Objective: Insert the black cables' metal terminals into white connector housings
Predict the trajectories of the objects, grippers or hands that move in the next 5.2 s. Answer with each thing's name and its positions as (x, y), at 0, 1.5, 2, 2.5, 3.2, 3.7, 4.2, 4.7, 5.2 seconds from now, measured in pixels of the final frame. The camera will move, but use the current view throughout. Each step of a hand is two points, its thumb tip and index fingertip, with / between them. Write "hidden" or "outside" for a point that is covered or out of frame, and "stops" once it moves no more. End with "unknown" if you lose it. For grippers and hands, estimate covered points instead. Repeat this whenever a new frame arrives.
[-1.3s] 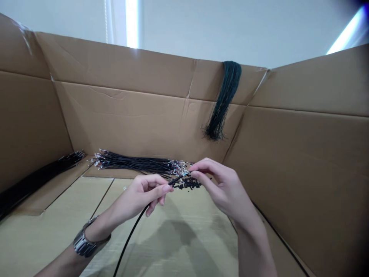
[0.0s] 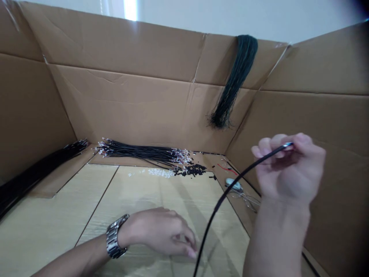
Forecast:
black cable with metal terminals: (222, 199) (176, 201) (174, 206) (176, 208) (176, 207) (175, 210) (174, 210) (172, 213) (171, 208)
left hand: (199, 257)/(198, 256) (164, 197)/(165, 200) (162, 200)/(161, 202) (163, 202)/(162, 204) (163, 205)/(165, 201) (163, 200)/(164, 198) (166, 203)/(168, 203) stops
right hand: (285, 136)/(291, 155) (165, 198)/(163, 197) (162, 205)/(163, 199) (164, 206)/(164, 202) (166, 205)/(164, 200) (169, 200)/(173, 201) (167, 201)/(172, 204) (165, 202)/(170, 206) (165, 200)/(169, 203)

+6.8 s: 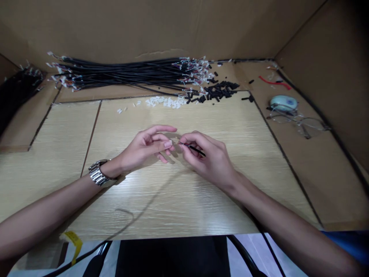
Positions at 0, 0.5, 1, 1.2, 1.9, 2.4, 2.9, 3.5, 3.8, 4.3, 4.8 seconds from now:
black cable with metal terminals: (197, 151) (189, 152) (181, 160) (181, 157) (181, 151) (182, 152) (181, 150) (191, 154) (188, 151) (190, 155) (182, 145)
small white connector housing: (173, 143) (171, 149) (171, 151) (171, 152) (171, 149) (173, 151) (174, 152) (172, 147) stops
left hand: (171, 145)/(177, 133) (172, 150)/(172, 147) (171, 152)/(171, 151) (172, 152)/(173, 153) (173, 151)/(170, 155) (176, 155)/(173, 155) (173, 155)/(175, 156) (173, 150)/(171, 150) stops
right hand: (181, 147)/(178, 147) (182, 154)/(175, 153) (186, 158)/(177, 158) (183, 158)/(176, 157) (176, 154)/(179, 156) (176, 157)/(179, 157) (175, 156)/(177, 155) (178, 152)/(177, 152) (176, 151)/(177, 151) (179, 153)/(178, 152) (177, 149)/(180, 150)

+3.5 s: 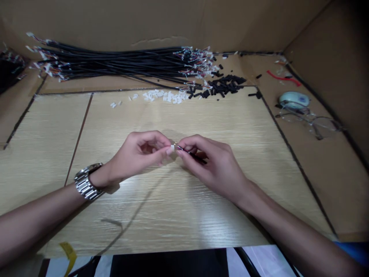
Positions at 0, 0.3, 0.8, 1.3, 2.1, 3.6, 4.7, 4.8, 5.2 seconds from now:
black cable with metal terminals: (195, 156) (191, 152) (194, 157) (185, 145) (185, 147) (198, 155) stops

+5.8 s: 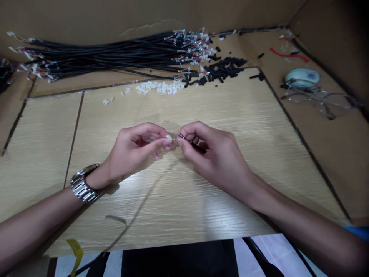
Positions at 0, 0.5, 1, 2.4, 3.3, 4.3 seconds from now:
black cable with metal terminals: (196, 146) (197, 146) (195, 147) (193, 148) (183, 138) (192, 150)
left hand: (169, 143)/(169, 139) (168, 142)/(169, 139) (171, 143)/(170, 140) (171, 147)/(172, 142) (167, 142)/(169, 145) (169, 144)/(168, 150)
right hand: (179, 142)/(179, 143) (179, 142)/(180, 143) (179, 143)/(179, 145) (176, 144)/(176, 146) (175, 142)/(175, 145) (173, 146)/(175, 152)

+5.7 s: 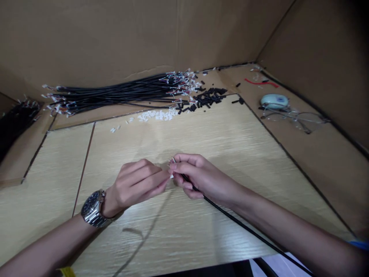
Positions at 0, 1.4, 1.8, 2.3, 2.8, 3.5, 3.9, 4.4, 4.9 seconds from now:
black cable with metal terminals: (234, 219) (239, 223) (241, 226) (242, 227) (234, 225) (235, 222) (236, 224) (240, 226) (244, 233)
small white connector housing: (171, 176) (169, 168) hidden hidden hidden hidden (167, 165) stops
left hand: (166, 177)/(171, 175) (168, 171)/(168, 169) (166, 164)/(166, 164) (166, 162)/(166, 163) (165, 159)/(164, 162) (166, 164)/(167, 161) (166, 164)/(166, 162) (167, 164)/(170, 168) (168, 166)/(169, 174)
right hand: (167, 167)/(176, 174) (165, 163)/(172, 166) (165, 163)/(172, 166) (164, 166)/(170, 164) (163, 167)/(164, 170) (166, 159)/(170, 165) (165, 161)/(170, 166) (168, 160)/(172, 164) (168, 161)/(170, 163)

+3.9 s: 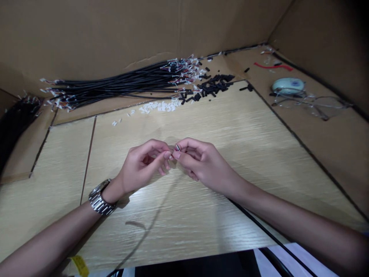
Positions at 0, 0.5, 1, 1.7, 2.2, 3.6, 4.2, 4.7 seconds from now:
black cable with metal terminals: (247, 215) (251, 217) (256, 224) (265, 233) (258, 228) (264, 234) (252, 228) (245, 219)
left hand: (170, 156)/(170, 154) (171, 156)/(174, 159) (172, 158)/(173, 166) (169, 162)/(166, 174) (171, 163)/(168, 174) (171, 164)/(166, 177) (171, 156)/(170, 168) (175, 167)/(176, 170)
right hand: (169, 152)/(174, 158) (172, 151)/(176, 155) (172, 152)/(174, 155) (174, 162)/(174, 164) (172, 159)/(174, 163) (175, 166)/(173, 168) (174, 154)/(175, 157) (172, 155)/(178, 164)

